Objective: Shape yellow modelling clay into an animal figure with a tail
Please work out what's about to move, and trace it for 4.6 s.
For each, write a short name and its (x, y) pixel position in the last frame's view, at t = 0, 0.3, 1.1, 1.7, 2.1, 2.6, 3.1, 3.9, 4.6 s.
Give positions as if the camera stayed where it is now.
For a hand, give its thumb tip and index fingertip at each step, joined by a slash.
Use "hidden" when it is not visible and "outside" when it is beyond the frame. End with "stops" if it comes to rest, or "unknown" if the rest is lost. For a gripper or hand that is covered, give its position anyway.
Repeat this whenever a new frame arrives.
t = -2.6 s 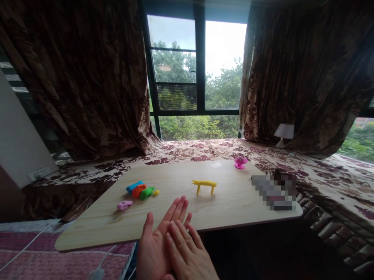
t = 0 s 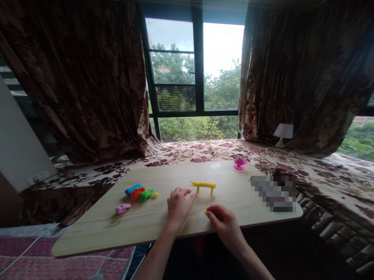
small piece of yellow modelling clay: (206, 212) (207, 213) (201, 219) (203, 221) (200, 218) hidden hidden (204, 219) (203, 220)
left hand: (194, 194)/(192, 193) (198, 192)/(198, 194) (201, 218)/(205, 222) (201, 218)/(203, 221) (197, 216)/(202, 216) (197, 218)/(208, 213) (181, 213)/(205, 202) (204, 221)/(205, 217) (203, 220)/(207, 217)
right hand: (209, 211)/(207, 213) (210, 212)/(207, 213) (207, 220)/(203, 218) (204, 223)/(198, 221) (203, 222)/(198, 217) (200, 209)/(196, 193) (193, 218)/(194, 191) (212, 224)/(208, 218) (209, 223)/(203, 220)

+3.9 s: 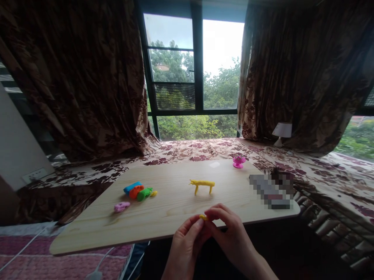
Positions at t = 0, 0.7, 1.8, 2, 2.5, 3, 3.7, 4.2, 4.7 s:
left hand: (203, 219)/(203, 215) (202, 219)/(206, 216) (200, 218)/(206, 216) (199, 217)/(207, 214) (194, 218)/(195, 210) (193, 237)/(190, 213) (188, 238)/(190, 214) (188, 239)/(190, 214) (206, 238)/(202, 208)
right hand: (211, 222)/(206, 217) (208, 221)/(202, 219) (207, 224)/(199, 220) (207, 222)/(200, 218) (220, 209)/(212, 205) (218, 225)/(218, 206) (216, 226)/(210, 213) (214, 227)/(209, 213) (221, 224)/(217, 209)

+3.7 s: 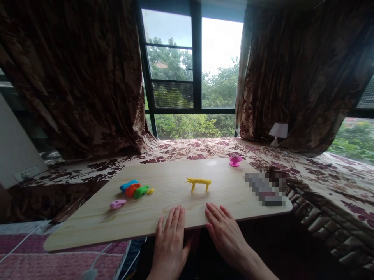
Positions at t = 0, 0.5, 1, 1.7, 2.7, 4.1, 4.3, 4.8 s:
small piece of yellow modelling clay: hidden hidden hidden (221, 218) hidden (206, 208) (206, 214) (205, 212)
left hand: (184, 235)/(186, 211) (185, 235)/(187, 211) (202, 234)/(199, 205) (198, 234)/(199, 205) (202, 215)/(208, 205) (206, 219)/(206, 205) stops
right hand: (212, 223)/(207, 210) (210, 224)/(206, 210) (217, 220)/(213, 207) (227, 227)/(218, 212) (220, 220)/(205, 207) (213, 218)/(207, 211) (213, 221)/(206, 212) (216, 222)/(207, 212)

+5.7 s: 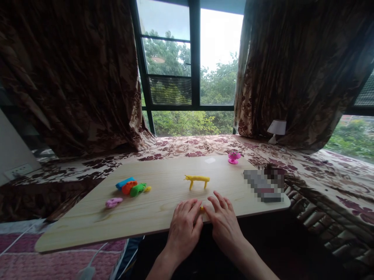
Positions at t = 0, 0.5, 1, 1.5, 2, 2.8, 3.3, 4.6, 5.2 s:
left hand: (200, 216)/(204, 203) (201, 217)/(206, 207) (201, 217)/(206, 207) (200, 212)/(204, 210) (192, 214)/(200, 206) (191, 217)/(200, 206) stops

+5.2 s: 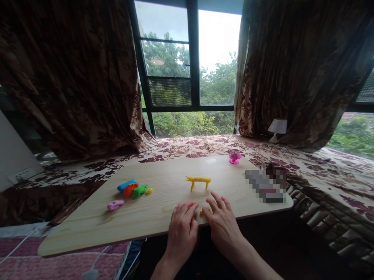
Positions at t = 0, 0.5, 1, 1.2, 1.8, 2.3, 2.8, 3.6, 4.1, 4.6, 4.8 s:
left hand: (192, 218)/(201, 205) (193, 216)/(201, 205) (198, 216)/(202, 205) (199, 216)/(202, 206) (199, 216)/(203, 211) (200, 216)/(204, 208) (203, 217)/(207, 210) (202, 215)/(206, 213) (201, 215)/(205, 211) (197, 216)/(203, 208) (200, 215)/(205, 214)
right hand: (211, 221)/(202, 212) (212, 224)/(203, 214) (214, 225)/(205, 214) (213, 220)/(205, 212) (217, 226)/(207, 214) (220, 224)/(209, 213) (218, 221)/(208, 211) (223, 226)/(212, 214) (218, 224)/(207, 212) (214, 226)/(205, 215) (215, 227)/(205, 217)

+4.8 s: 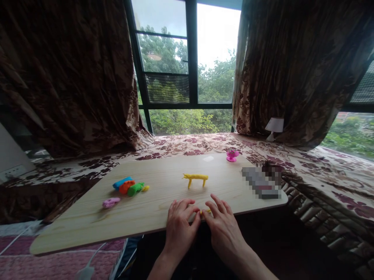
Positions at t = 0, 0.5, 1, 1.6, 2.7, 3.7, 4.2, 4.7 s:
left hand: (198, 213)/(202, 212) (191, 212)/(198, 206) (189, 214)/(197, 205) (188, 215)/(197, 205) (192, 214)/(199, 207) (200, 215)/(203, 208) (200, 213)/(203, 213) (200, 214)/(202, 211)
right hand: (213, 225)/(202, 215) (210, 228)/(199, 216) (207, 225)/(199, 215) (205, 223)/(199, 214) (211, 224)/(202, 212) (215, 226)/(206, 212) (223, 219)/(210, 204) (221, 224)/(208, 211)

